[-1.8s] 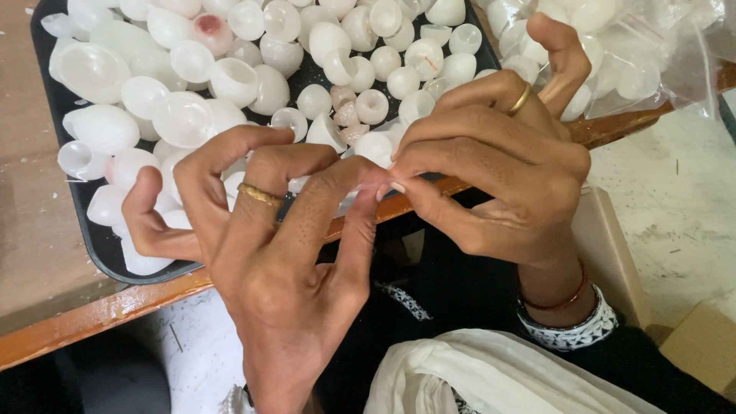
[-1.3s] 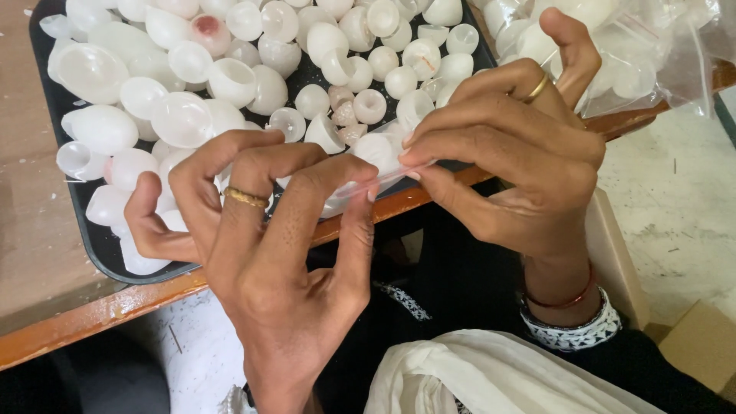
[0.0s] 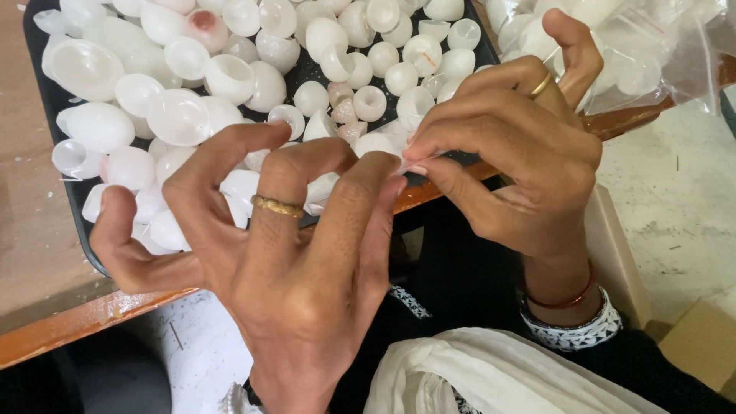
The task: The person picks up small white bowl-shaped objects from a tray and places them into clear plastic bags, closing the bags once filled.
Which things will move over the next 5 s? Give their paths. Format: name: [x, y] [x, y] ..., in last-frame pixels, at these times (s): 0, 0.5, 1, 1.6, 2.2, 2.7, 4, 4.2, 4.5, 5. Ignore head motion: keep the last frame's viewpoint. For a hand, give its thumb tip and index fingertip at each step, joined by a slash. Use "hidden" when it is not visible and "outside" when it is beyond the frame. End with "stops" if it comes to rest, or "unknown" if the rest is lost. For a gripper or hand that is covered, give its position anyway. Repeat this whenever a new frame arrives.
clear zip bag of white bowls: [383, 149] [399, 152] [397, 153] [385, 161] [371, 187] [348, 178] [589, 18] outside [593, 5] [598, 40]
left hand: [405, 173]/[385, 167] [377, 157]/[367, 158] [391, 174]/[373, 159] [366, 170]/[356, 164] [362, 151]/[359, 168] [306, 145]/[266, 151] [222, 111]/[261, 68] [282, 78]/[291, 54] [594, 33]/outside [627, 12]/outside
right hand: [397, 156]/[416, 158] [401, 160]/[422, 141] [410, 158]/[424, 159] [396, 165]/[407, 163] [392, 163]/[394, 147] [443, 129]/[454, 120] [659, 1]/outside outside [630, 5]/outside [638, 21]/outside

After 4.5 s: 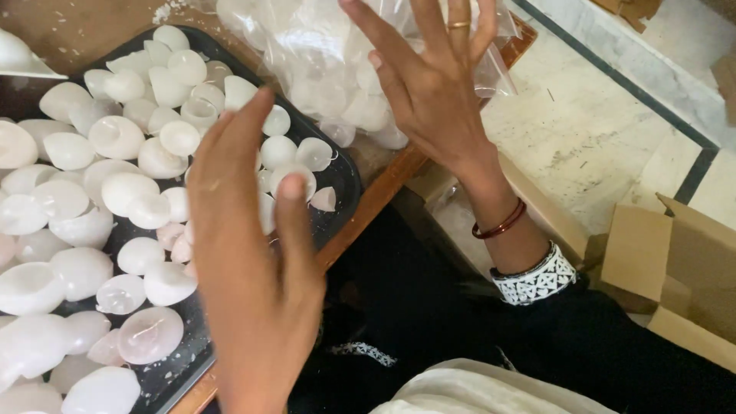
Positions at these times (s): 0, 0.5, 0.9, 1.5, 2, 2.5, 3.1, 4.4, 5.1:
clear zip bag of white bowls: [339, 69] [382, 73] [342, 73] stops
clear zip bag with red strip: hidden hidden hidden hidden [502, 208] [333, 271] [156, 391] outside outside
left hand: [292, 172]/[253, 109] [372, 61]/outside [376, 104]/[350, 30] [330, 205]/[276, 130] [252, 280]/[186, 216] [174, 397]/[194, 330] outside outside outside
right hand: [371, 54]/[363, 2] [393, 55]/outside [411, 96]/[421, 29] [465, 256]/[461, 229] [504, 212]/[500, 196] [371, 266]/[341, 274] [246, 310]/[212, 230] [294, 395]/[279, 405] [270, 391]/[252, 393]

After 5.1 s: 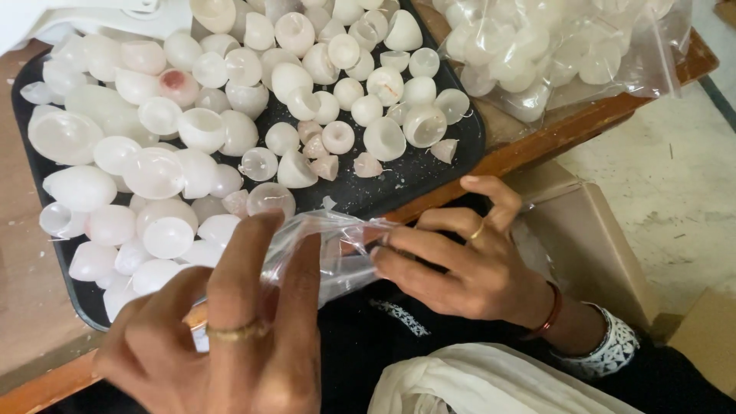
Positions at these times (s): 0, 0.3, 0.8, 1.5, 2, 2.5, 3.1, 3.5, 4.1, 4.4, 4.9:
clear zip bag with red strip: [325, 255] [345, 232] [333, 174] [167, 248] [283, 231] [270, 244] [338, 188] [331, 200] [245, 165] [248, 166] [252, 144]
handful of small white bowls: [368, 97] [368, 97] [368, 97] [368, 97] [356, 81] [347, 69] [381, 108] [306, 178] [282, 211] [273, 213] [297, 185]
handful of small white and pinkish bowls: hidden hidden hidden hidden hidden hidden hidden hidden [344, 128] [334, 131] [374, 71]
left hand: [275, 269]/[295, 231] [296, 251]/[315, 202] [380, 243]/[381, 214] [194, 302]/[176, 222] [270, 281]/[227, 197] [258, 288]/[207, 202] [322, 225]/[298, 116] [313, 215]/[292, 104] [214, 227]/[174, 120] [226, 226]/[189, 120] [226, 220]/[182, 104]
right hand: [379, 271]/[377, 260] [382, 290]/[373, 273] [376, 266]/[367, 239] [411, 106]/[403, 86] [343, 119]/[344, 78] [359, 92]/[339, 53] [422, 145]/[360, 54] [359, 179]/[321, 142] [387, 108]/[372, 85] [332, 155]/[312, 113] [371, 100]/[361, 68]

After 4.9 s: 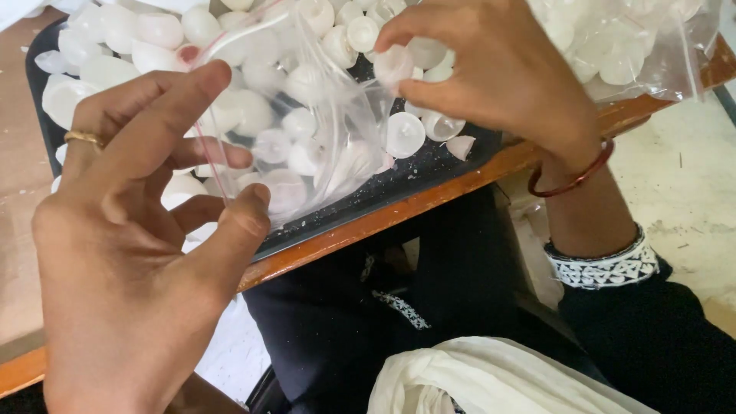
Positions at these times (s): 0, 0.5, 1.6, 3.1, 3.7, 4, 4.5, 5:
clear zip bag with red strip: [293, 127] [285, 139] [248, 155] [296, 195] [334, 193] [338, 183] [333, 178] [334, 176]
handful of small white bowls: [343, 170] [308, 200] [287, 203] [304, 219] hidden hidden hidden hidden
handful of small white and pinkish bowls: [408, 61] [393, 27] [313, 179] hidden hidden hidden hidden hidden
left hand: [261, 203]/[227, 81] [273, 210]/[237, 84] [205, 193]/[167, 112] [337, 260]/[261, 151] [339, 202]/[305, 170] [335, 200]/[327, 184] [344, 200]/[335, 191] [352, 198]/[339, 188]
right hand: [401, 92]/[394, 57] [471, 74]/[473, 42] [346, 71]/[338, 58] [376, 118]/[383, 96] [371, 164]/[375, 144] [374, 171]/[378, 151] [365, 184]/[372, 164] [378, 184]/[378, 172]

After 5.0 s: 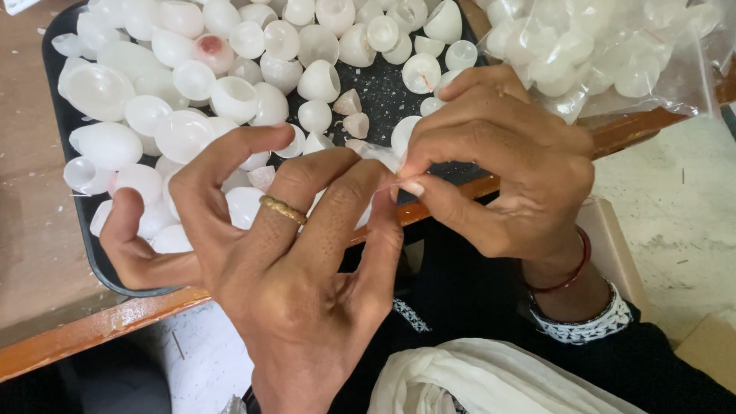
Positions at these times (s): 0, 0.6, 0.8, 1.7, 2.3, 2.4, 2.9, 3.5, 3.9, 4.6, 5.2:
clear zip bag with red strip: [374, 163] [376, 177] [379, 176] [368, 179] [371, 181] [367, 182] [333, 205] stops
left hand: [393, 185]/[382, 174] [375, 196]/[356, 185] [376, 191]/[361, 183] [358, 201]/[344, 190] [309, 223]/[282, 213] [310, 221]/[287, 213] [332, 226]/[320, 222] [332, 225]/[317, 223] [328, 228]/[317, 226] [337, 236]/[314, 244] [321, 227]/[318, 236]
right hand: [412, 174]/[415, 162] [407, 176]/[420, 165] [413, 177]/[421, 172] [377, 190]/[388, 183] [415, 138]/[429, 132] [415, 135]/[429, 123] [351, 224]/[350, 203] [339, 217]/[348, 211] [342, 214]/[350, 214] [340, 229]/[351, 224] [338, 229]/[353, 210]

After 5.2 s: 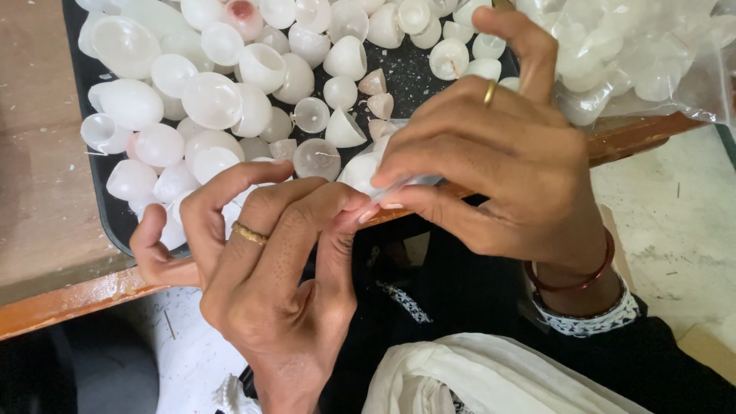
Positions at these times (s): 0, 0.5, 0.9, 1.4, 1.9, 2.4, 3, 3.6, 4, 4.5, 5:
clear zip bag with red strip: [368, 173] [377, 165] [379, 166] [382, 166] [391, 165] [398, 156] [402, 155] [403, 153] [405, 155] [414, 147] [420, 150]
left hand: [361, 194]/[356, 203] [387, 197]/[374, 192] [385, 193]/[374, 193] [393, 199]/[383, 187] [390, 197]/[377, 188] [404, 177]/[396, 172] [406, 183]/[398, 175] [410, 183]/[405, 174] [411, 184]/[400, 172] [423, 177]/[421, 160] [420, 175]/[417, 165]
right hand: [374, 199]/[392, 180] [379, 190]/[401, 171] [388, 185]/[405, 170] [396, 174]/[407, 164] [405, 169]/[425, 156] [402, 171]/[421, 156] [407, 171]/[428, 154] [407, 167]/[427, 158] [420, 169]/[437, 157] [425, 161]/[446, 155] [450, 147]/[462, 138]

